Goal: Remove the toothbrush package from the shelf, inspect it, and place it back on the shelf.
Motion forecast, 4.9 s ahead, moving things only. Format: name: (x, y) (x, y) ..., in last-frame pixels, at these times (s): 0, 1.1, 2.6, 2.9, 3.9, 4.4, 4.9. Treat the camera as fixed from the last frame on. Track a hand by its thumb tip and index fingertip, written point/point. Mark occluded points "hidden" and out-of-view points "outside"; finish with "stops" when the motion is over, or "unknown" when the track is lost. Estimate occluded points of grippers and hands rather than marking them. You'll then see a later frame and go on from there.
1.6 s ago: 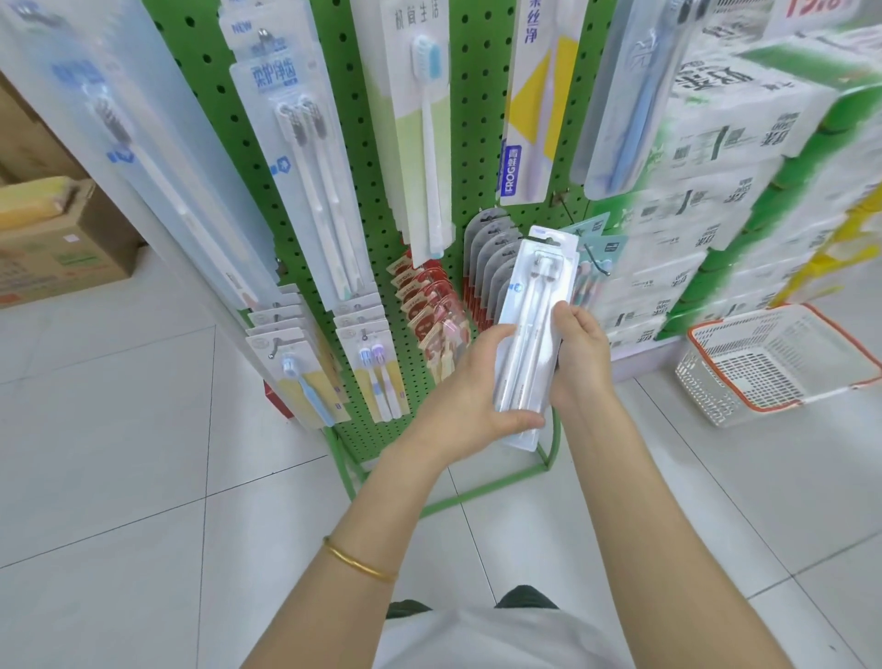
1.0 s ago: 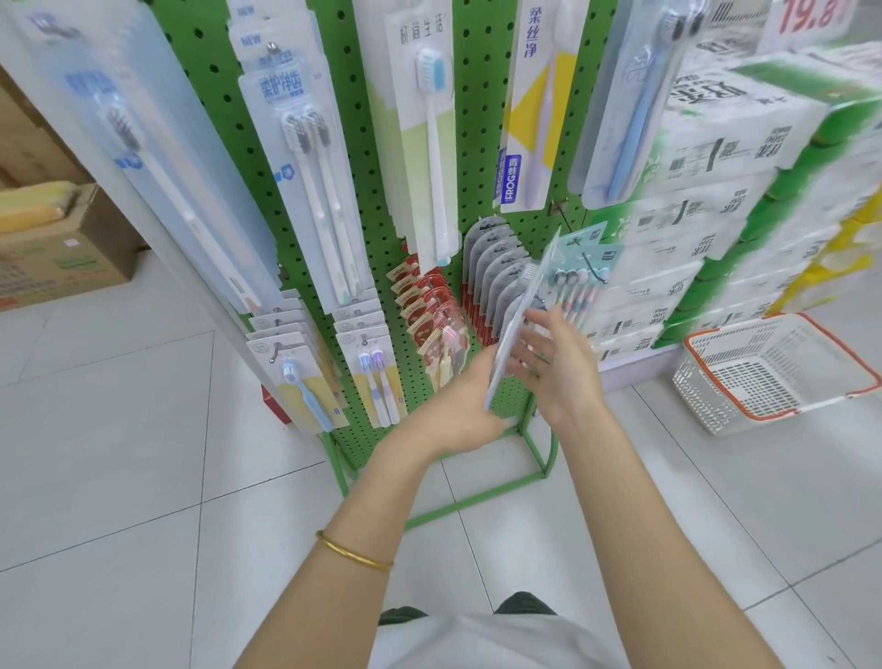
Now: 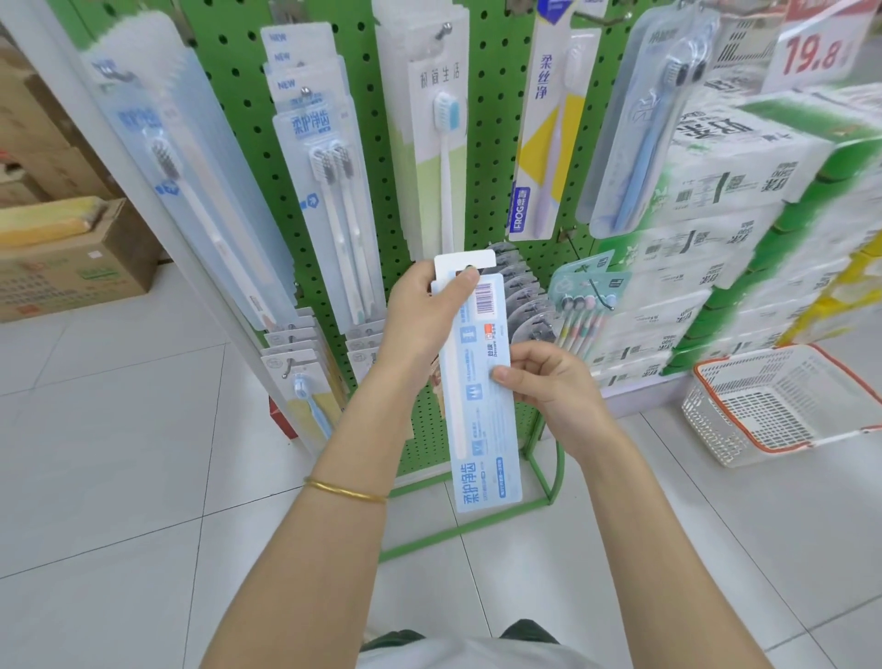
light blue twin toothbrush pack: (478, 383) (350, 216) (336, 189) (342, 185) (344, 190) (333, 208) (333, 208)
light blue twin toothbrush pack: hidden hidden hidden hidden (381, 177) (411, 236) (459, 330)
left hand: (472, 264)/(466, 269) (266, 130)/(265, 114) (307, 149)/(236, 77) (310, 160)/(268, 85) (318, 170)/(290, 101) (326, 175)/(276, 116) (467, 277)/(465, 271)
right hand: (486, 376)/(491, 362) (309, 242)/(380, 217) (344, 20)/outside (324, 12)/(307, 44) (373, 7)/outside (434, 99)/(419, 72) (486, 216)/(511, 200)

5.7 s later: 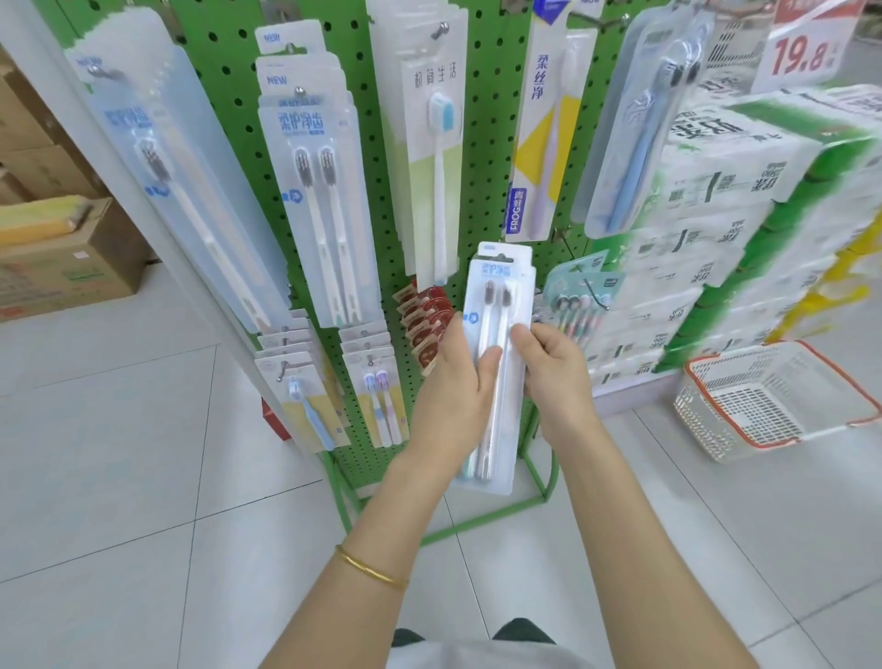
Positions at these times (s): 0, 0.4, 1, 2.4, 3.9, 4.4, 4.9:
light blue twin toothbrush pack: (492, 370) (529, 344) (507, 351) (418, 331) (341, 199) stops
left hand: (495, 341)/(468, 305) (533, 438)/(496, 355) (488, 424)/(501, 371) (385, 197)/(397, 201) (287, 156)/(270, 91) (288, 162)/(274, 87) (282, 149)/(273, 75)
right hand: (515, 326)/(529, 358) (554, 313)/(551, 339) (540, 318)/(524, 333) (401, 338)/(383, 314) (312, 217)/(356, 195) (383, 142)/(365, 100) outside

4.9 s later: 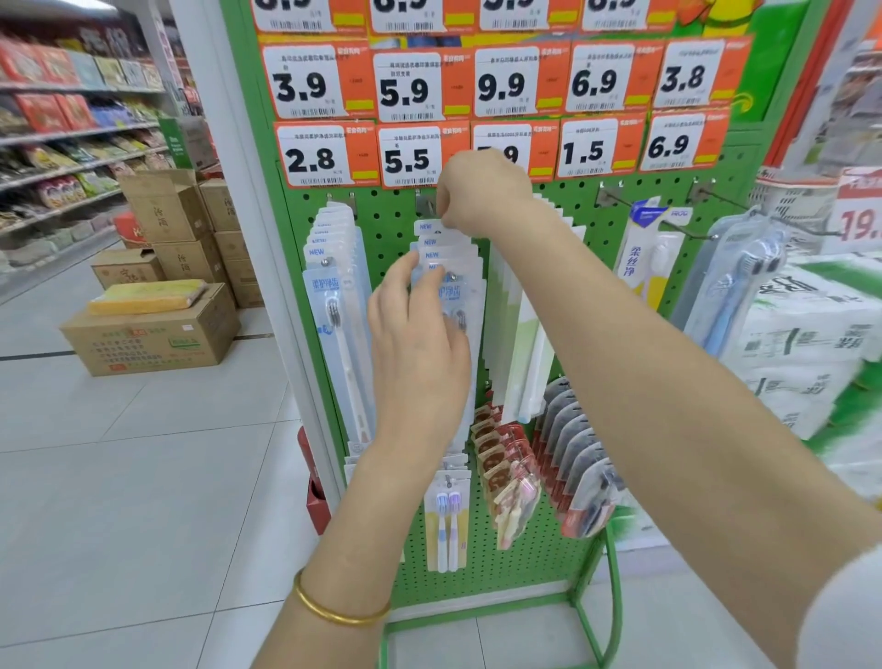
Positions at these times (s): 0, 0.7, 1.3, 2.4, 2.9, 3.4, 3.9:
light blue twin toothbrush pack: (466, 345) (466, 349) (467, 343) (450, 359) stops
light blue twin toothbrush pack: hidden (489, 314) (504, 319) (556, 521) (584, 532) (607, 513) (607, 504)
left hand: (434, 317)/(437, 266) (437, 319)/(437, 268) (449, 335)/(441, 280) (553, 442)/(556, 451) (591, 507)/(568, 503) (622, 619)/(577, 505) (615, 631)/(583, 498)
right hand: (452, 201)/(444, 197) (485, 191)/(467, 170) (541, 237)/(527, 207) (600, 431)/(598, 437) (604, 482)/(606, 499) (636, 469)/(635, 487) (631, 457)/(620, 475)

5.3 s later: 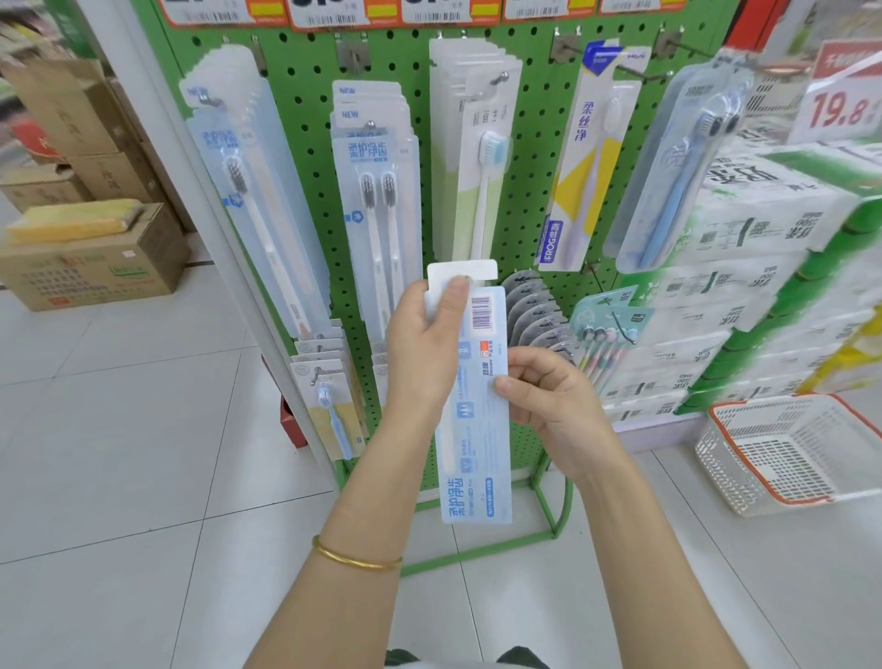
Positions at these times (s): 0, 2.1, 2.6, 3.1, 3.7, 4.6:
light blue twin toothbrush pack: (471, 393) (392, 217) (392, 221) (381, 226) stops
white and green single toothbrush pack: (482, 190) (482, 190) (482, 190) (482, 190) (483, 190) (536, 197)
left hand: (460, 270)/(465, 292) (354, 185)/(348, 121) (348, 199)/(349, 135) (374, 222)/(378, 150) (433, 206)/(455, 154) (491, 172)/(497, 148)
right hand: (485, 385)/(487, 364) (368, 201)/(390, 207) unknown

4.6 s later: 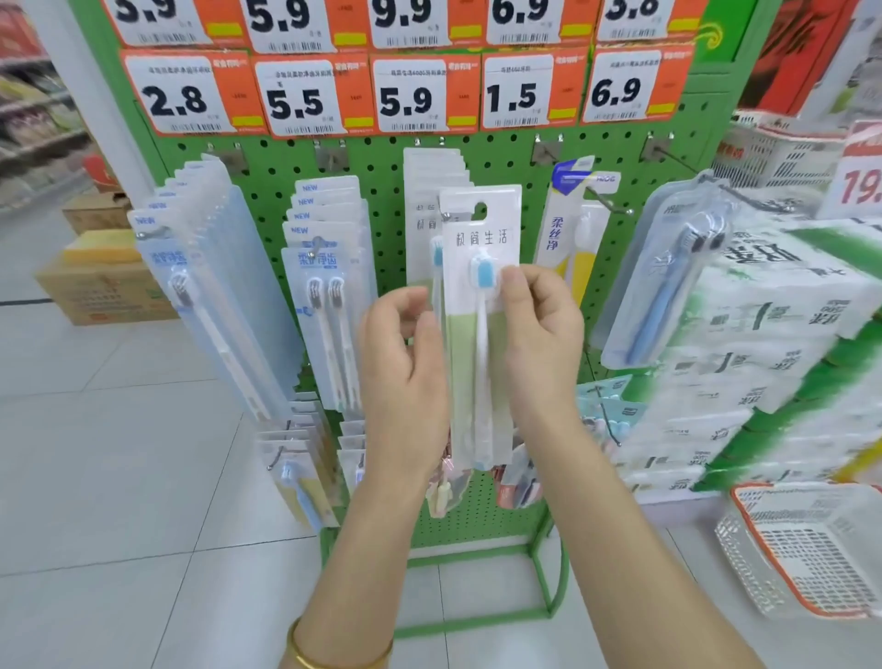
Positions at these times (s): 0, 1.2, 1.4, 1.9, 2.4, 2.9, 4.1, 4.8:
white and green single toothbrush pack: (481, 328) (479, 481) (491, 485) (512, 493) (503, 487) (487, 492) (481, 426) (455, 318)
left hand: (426, 309)/(436, 284) (466, 394)/(465, 420) (495, 454)/(486, 438) (528, 560)/(498, 482) (518, 591)/(513, 500) (505, 531)/(511, 528) (469, 336)/(472, 320) (423, 268)/(442, 257)
right hand: (509, 269)/(501, 282) (488, 403)/(483, 421) (498, 412)/(499, 434) (529, 433)/(530, 453) (521, 442)/(524, 450) (503, 475)/(503, 458) (457, 456)/(461, 404) (411, 317)/(475, 308)

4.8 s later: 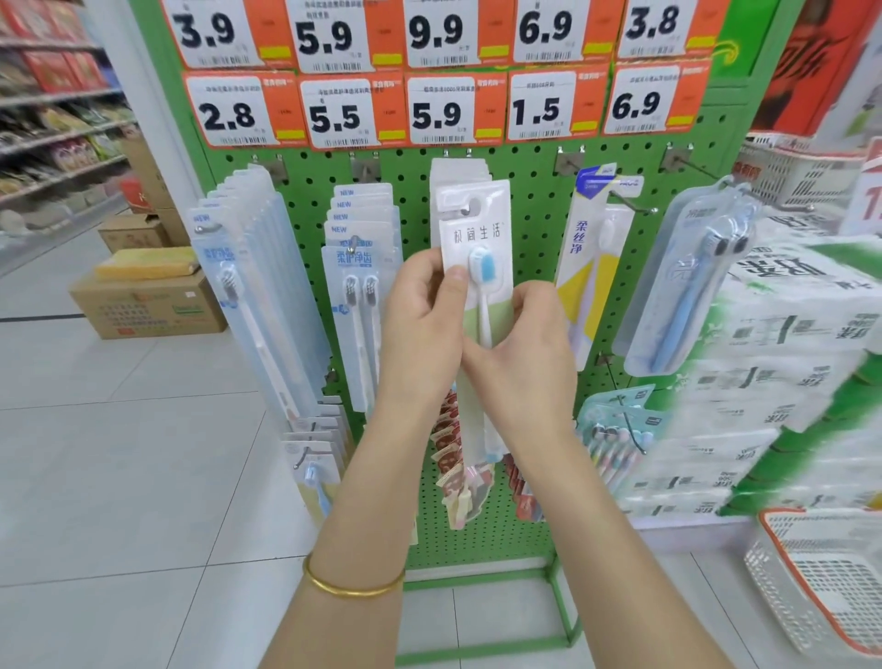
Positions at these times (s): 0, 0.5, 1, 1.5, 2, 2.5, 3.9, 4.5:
white and green single toothbrush pack: (481, 320) (470, 319) (465, 308) (465, 309) (465, 309) (455, 310) stops
white and green single toothbrush pack: hidden hidden hidden (489, 287) (497, 285) (517, 309) (520, 545) (572, 502)
left hand: (455, 265)/(475, 253) (446, 267)/(465, 272) (448, 270)/(438, 235) (450, 291)/(423, 239) (451, 296)/(426, 242) (456, 330)/(440, 283) (510, 468)/(500, 466) (587, 595)/(562, 505)
right hand: (443, 311)/(504, 305) (444, 332)/(487, 296) (490, 217)/(483, 215) (489, 205)/(477, 200) (497, 189)/(485, 183) (555, 222)/(546, 222) (538, 527)/(528, 549) (580, 490)/(573, 490)

